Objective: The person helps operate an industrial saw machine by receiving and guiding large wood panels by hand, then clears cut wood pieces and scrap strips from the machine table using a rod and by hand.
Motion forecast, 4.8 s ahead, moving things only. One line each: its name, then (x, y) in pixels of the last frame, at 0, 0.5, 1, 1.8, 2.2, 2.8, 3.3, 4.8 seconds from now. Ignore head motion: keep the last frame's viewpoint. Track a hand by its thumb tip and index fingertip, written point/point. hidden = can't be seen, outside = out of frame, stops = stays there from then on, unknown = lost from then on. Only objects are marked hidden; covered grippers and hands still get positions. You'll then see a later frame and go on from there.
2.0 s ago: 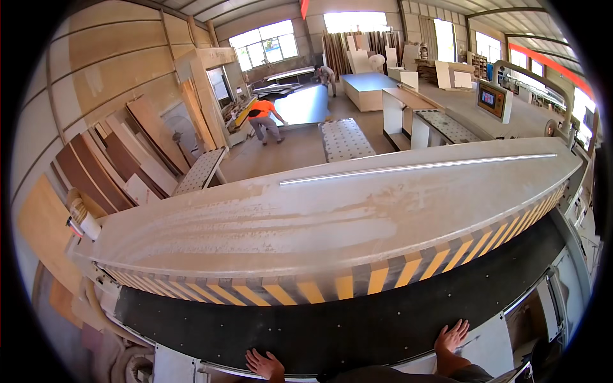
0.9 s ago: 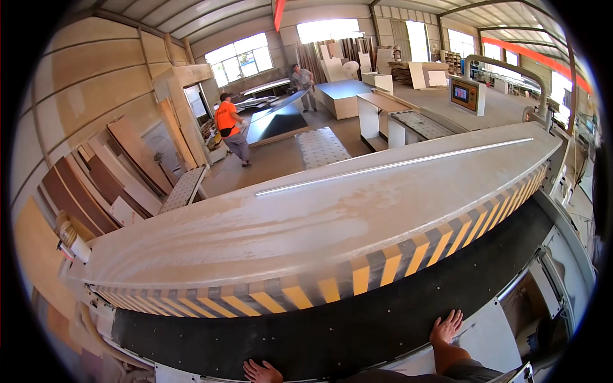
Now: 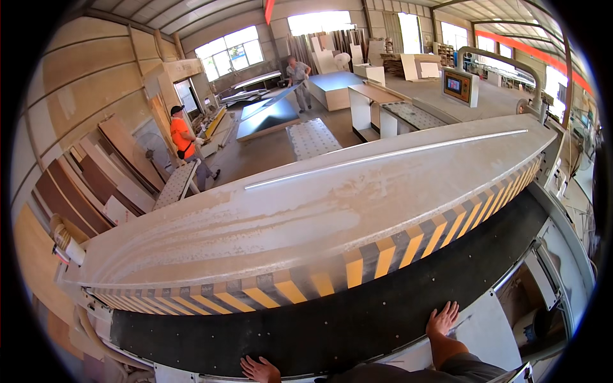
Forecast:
left hand: (261, 356)/(248, 355) (260, 356)/(247, 355) (259, 356)/(247, 357) (259, 356)/(247, 356) (260, 357)/(247, 357) (258, 357)/(245, 356) (262, 361)/(247, 357) (297, 376)/(274, 371)

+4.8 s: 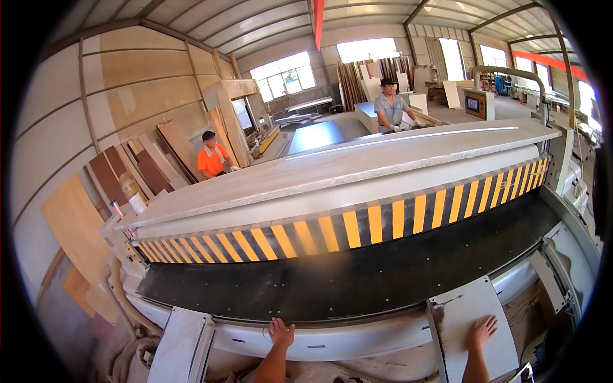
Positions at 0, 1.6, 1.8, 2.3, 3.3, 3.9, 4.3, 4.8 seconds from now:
left hand: (294, 323)/(277, 316) (311, 303)/(303, 293) (310, 303)/(302, 294) (309, 303)/(302, 294) (313, 306)/(306, 296) stops

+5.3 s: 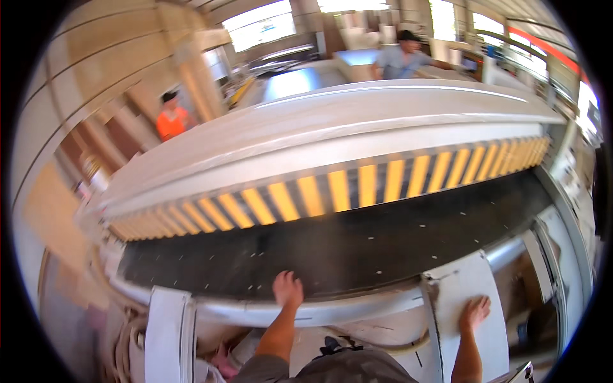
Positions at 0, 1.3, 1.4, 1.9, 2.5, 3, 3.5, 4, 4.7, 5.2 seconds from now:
left hand: (298, 280)/(291, 271) (288, 276)/(282, 269) (287, 276)/(281, 268) stops

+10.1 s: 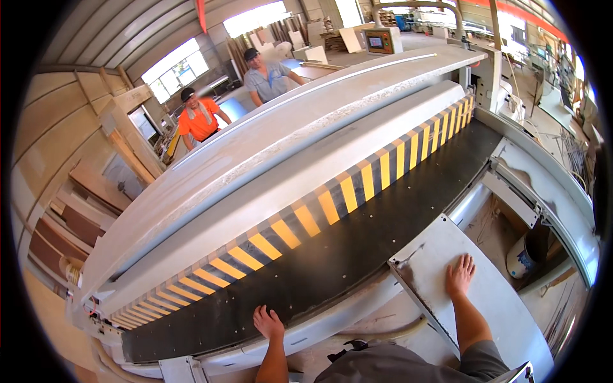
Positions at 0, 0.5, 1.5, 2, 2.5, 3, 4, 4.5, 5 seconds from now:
large dark TRX-printed plywood panel: hidden hidden (405, 212) (405, 212) (405, 212) (493, 249) outside hidden hidden
long thin wood offcut strip: hidden hidden hidden (374, 244) (453, 217) (526, 331) hidden hidden hidden
left hand: (272, 310)/(265, 306) (269, 308)/(263, 306) (349, 257)/(350, 246) (364, 275)/(355, 258) (339, 301)/(340, 295) (355, 350)/(344, 344) outside outside outside
right hand: (451, 267)/(464, 255) (451, 267)/(465, 256) (450, 268)/(462, 257) (447, 271)/(460, 259) (438, 269)/(443, 261) (397, 345)/(396, 343) outside outside outside

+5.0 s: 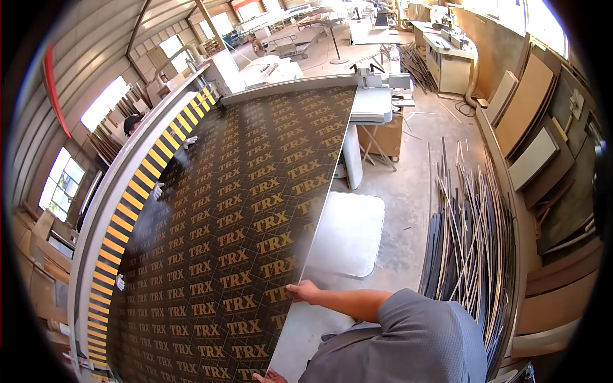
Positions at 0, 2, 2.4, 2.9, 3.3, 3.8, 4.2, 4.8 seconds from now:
large dark TRX-printed plywood panel: (226, 225) (156, 274) (161, 275) (162, 282) (164, 283) (164, 280) (166, 286) (163, 289)
left hand: (257, 377)/(257, 371) (228, 353)/(219, 356) (228, 354)/(218, 355) (234, 363)/(223, 361) stops

